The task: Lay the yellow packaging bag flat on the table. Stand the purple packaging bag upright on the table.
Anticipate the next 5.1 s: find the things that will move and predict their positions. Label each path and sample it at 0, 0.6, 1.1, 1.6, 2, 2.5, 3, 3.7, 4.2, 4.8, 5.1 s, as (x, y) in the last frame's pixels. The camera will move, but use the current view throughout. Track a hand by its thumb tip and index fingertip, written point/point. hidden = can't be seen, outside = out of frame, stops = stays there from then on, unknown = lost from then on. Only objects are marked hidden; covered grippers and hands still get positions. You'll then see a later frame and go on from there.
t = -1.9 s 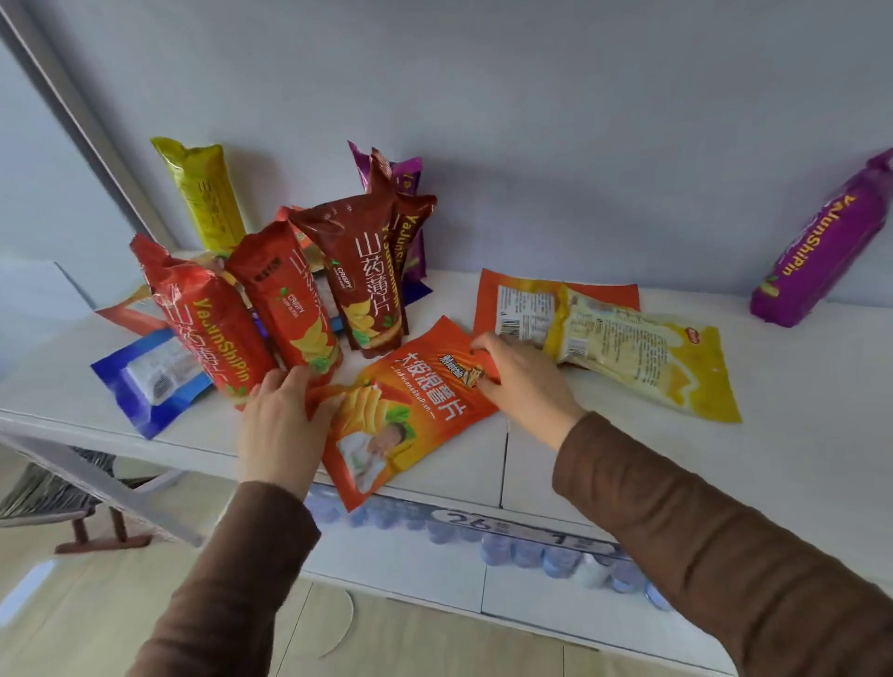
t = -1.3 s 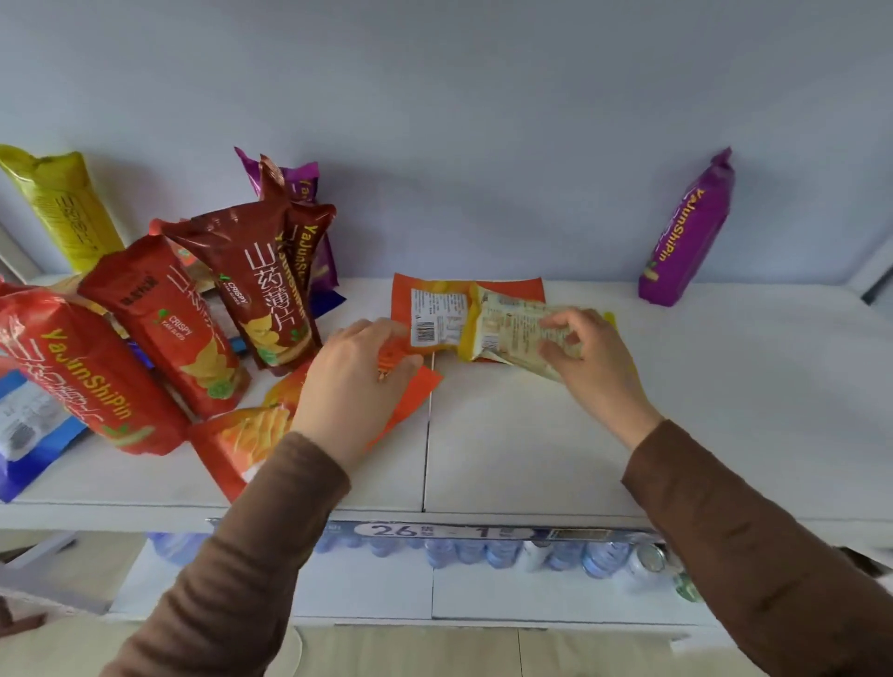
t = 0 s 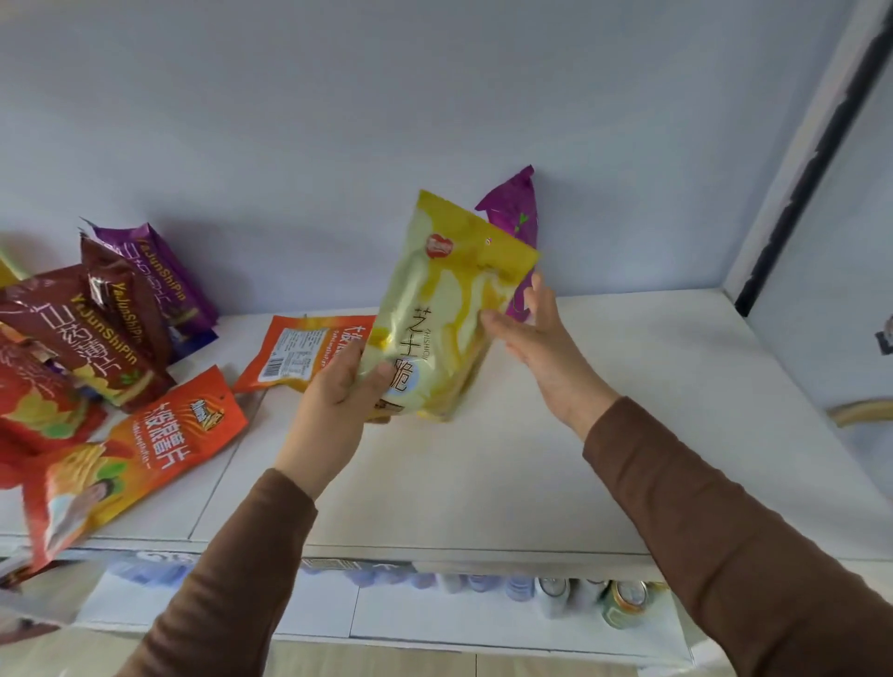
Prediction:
yellow cheese snack bag: (446, 307) (448, 335) (455, 322) (431, 342) (427, 370) (233, 384) (191, 400) (181, 402) stops
purple yam chip bag: (511, 230) (511, 230) (511, 230) (511, 230) (511, 230) (511, 230) (511, 230) (511, 230) (511, 230) (514, 246) (549, 247)
left hand: (388, 365)/(398, 351) (393, 396)/(394, 378) (459, 422)/(420, 333) (375, 383)/(392, 371) (353, 397)/(357, 403) (133, 420)/(129, 411) (104, 421)/(74, 410) (214, 372)/(210, 343) (413, 349)/(404, 322) (513, 298)/(500, 266) (536, 306)/(521, 269)
right hand: (476, 314)/(516, 267) (466, 316)/(454, 306) (466, 326)/(454, 320) (470, 320)/(475, 303) (449, 333)/(446, 335) (254, 345)/(260, 335) (214, 374)/(233, 334) (307, 366)/(323, 345) (483, 336)/(491, 316) (517, 272)/(531, 238) (536, 255)/(546, 233)

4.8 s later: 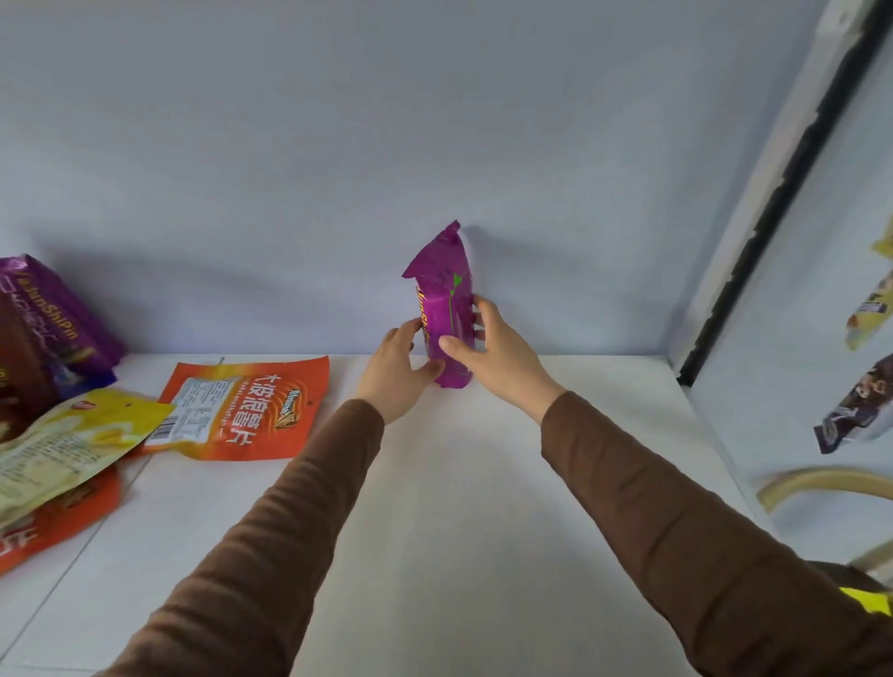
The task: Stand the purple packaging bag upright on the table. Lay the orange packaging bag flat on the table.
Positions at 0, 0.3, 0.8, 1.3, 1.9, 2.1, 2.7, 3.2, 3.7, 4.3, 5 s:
purple yam chip bag: (445, 304) (473, 316) (426, 358) (454, 365) (423, 353) (434, 365) (222, 362) (55, 303) (83, 314) stops
orange potato chip bag: (244, 408) (244, 408) (244, 408) (244, 408) (244, 408) (244, 408) (244, 408) (244, 408) (244, 408) (235, 410) (388, 409)
left hand: (442, 361)/(431, 323) (453, 382)/(438, 339) (416, 462)/(382, 382) (430, 483)/(397, 387) (365, 419)/(370, 391) (369, 426)/(396, 409) (223, 458)/(206, 410) (84, 375)/(69, 350) (95, 371)/(86, 352) (168, 418)/(178, 363) (390, 458)/(383, 398)
right hand: (440, 337)/(461, 298) (454, 326)/(471, 299) (454, 339)/(442, 308) (480, 313)/(468, 320) (462, 314)/(440, 314) (458, 319)/(441, 316) (221, 344)/(239, 317) (10, 288)/(45, 263) (96, 315)/(134, 267) (230, 412)/(257, 375) (434, 431)/(448, 391)

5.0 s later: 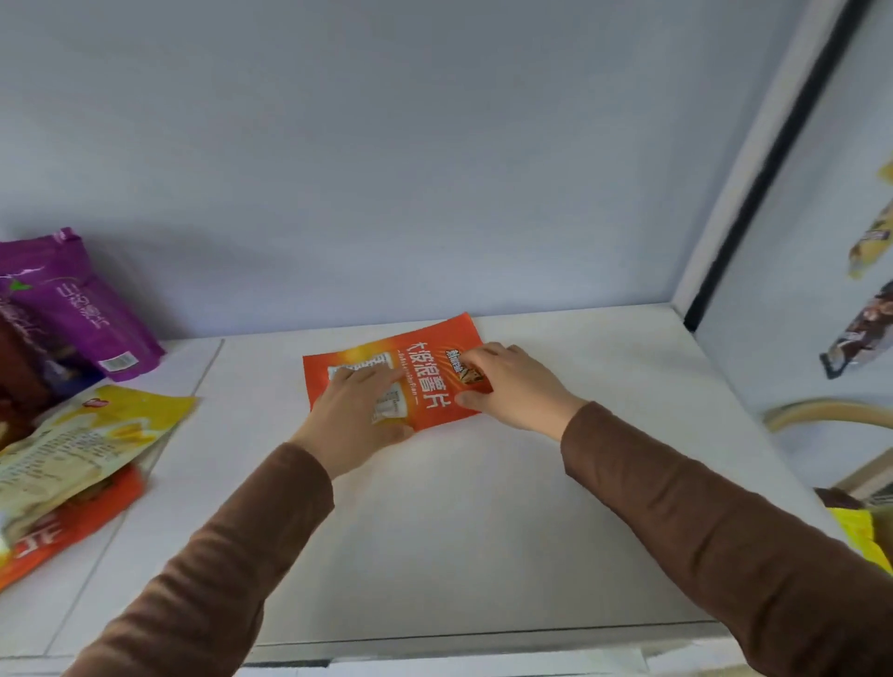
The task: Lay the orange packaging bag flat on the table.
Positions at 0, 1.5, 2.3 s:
orange potato chip bag: (402, 377) (457, 342) (428, 350)
left hand: (413, 423)/(398, 365) (487, 493)/(473, 373) (355, 400)/(369, 380)
right hand: (454, 393)/(461, 353) (481, 349)/(467, 339) (488, 329)/(477, 314)

